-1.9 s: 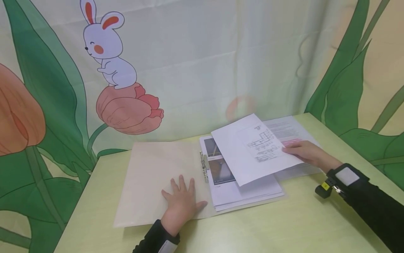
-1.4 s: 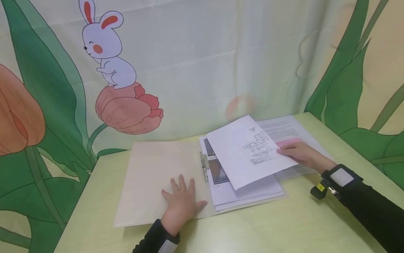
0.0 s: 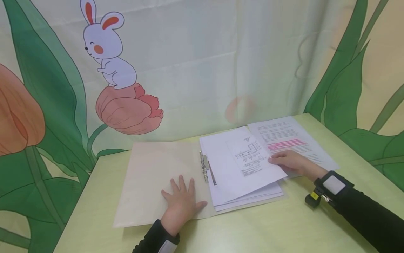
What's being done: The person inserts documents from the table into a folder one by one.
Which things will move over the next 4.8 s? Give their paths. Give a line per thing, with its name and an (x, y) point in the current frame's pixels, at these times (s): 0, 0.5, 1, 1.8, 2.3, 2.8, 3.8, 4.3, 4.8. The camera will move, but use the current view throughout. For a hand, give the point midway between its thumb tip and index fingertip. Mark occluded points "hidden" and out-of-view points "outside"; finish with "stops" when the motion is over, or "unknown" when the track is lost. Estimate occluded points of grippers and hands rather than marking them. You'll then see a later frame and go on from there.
right hand: (267, 160) (264, 165) (262, 168) (273, 165) (297, 159) (315, 153) unknown

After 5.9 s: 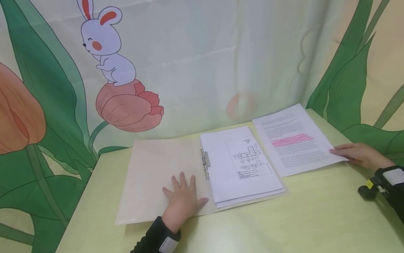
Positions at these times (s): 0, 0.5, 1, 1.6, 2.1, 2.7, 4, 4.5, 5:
text sheet with pink highlighting: (297, 140) (299, 138) (301, 137) (290, 137) (281, 138) (271, 141) (255, 149) (249, 152) (245, 156)
right hand: (328, 150) (331, 152) (332, 152) (322, 153) (313, 151) (302, 151) (284, 154) (278, 156) (272, 160)

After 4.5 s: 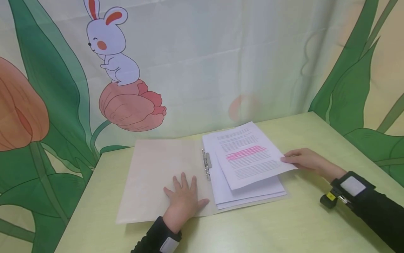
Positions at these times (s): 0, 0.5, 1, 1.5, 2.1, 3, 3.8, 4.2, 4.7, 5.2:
text sheet with pink highlighting: (251, 154) (247, 157) (243, 162) (242, 165) (242, 164) (233, 171) stops
right hand: (280, 158) (274, 162) (270, 167) (268, 171) (270, 173) (247, 149) (214, 145) (206, 146) (204, 149) (202, 150)

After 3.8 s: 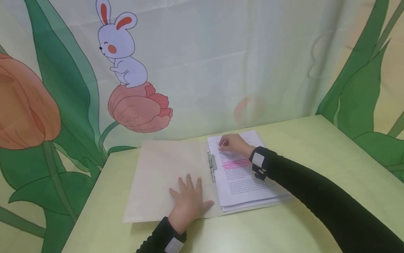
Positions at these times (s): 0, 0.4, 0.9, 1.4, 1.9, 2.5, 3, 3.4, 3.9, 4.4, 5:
right hand: (219, 147) (212, 148) (209, 151) (208, 152) (207, 151) (206, 151) (204, 153) (205, 158) (205, 163) (204, 163) (208, 166)

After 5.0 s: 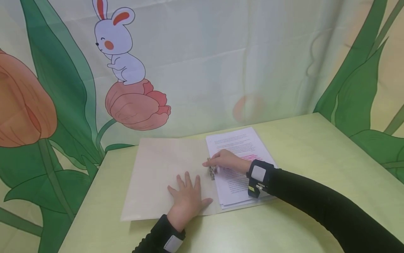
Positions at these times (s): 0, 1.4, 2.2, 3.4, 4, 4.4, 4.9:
right hand: (206, 164) (210, 171) (212, 174) stops

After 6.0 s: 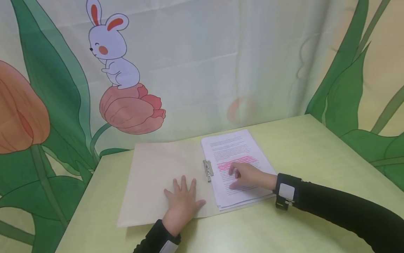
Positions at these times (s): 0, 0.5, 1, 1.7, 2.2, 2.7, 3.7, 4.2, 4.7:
left hand: (199, 188) (199, 189) (191, 188) (167, 192) (147, 193) (139, 192) (127, 168) unknown
right hand: (229, 179) (246, 174) (262, 170) (267, 169) (268, 169) (268, 169) (268, 169) (265, 169) (265, 169)

